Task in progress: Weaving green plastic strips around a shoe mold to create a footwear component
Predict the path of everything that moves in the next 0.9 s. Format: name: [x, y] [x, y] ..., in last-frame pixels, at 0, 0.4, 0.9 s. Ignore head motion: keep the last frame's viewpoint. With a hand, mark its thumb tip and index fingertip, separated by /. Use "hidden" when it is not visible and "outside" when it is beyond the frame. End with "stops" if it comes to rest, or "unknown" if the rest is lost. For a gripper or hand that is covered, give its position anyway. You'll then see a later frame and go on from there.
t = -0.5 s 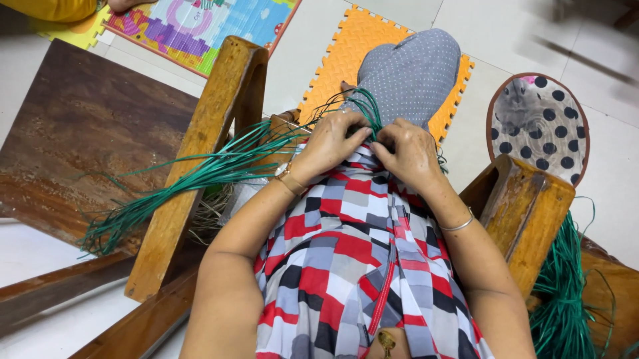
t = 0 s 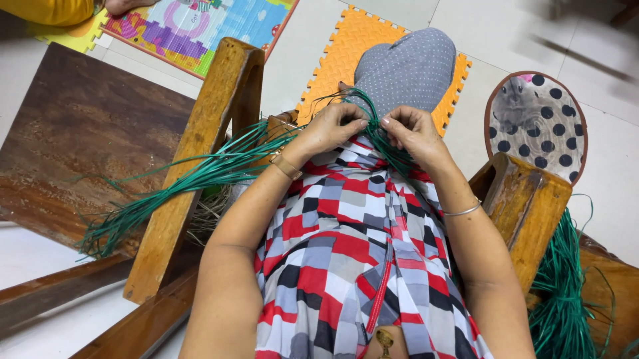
right hand: [383, 122]/[383, 125] [375, 114]/[369, 113] [398, 57]/[391, 51]

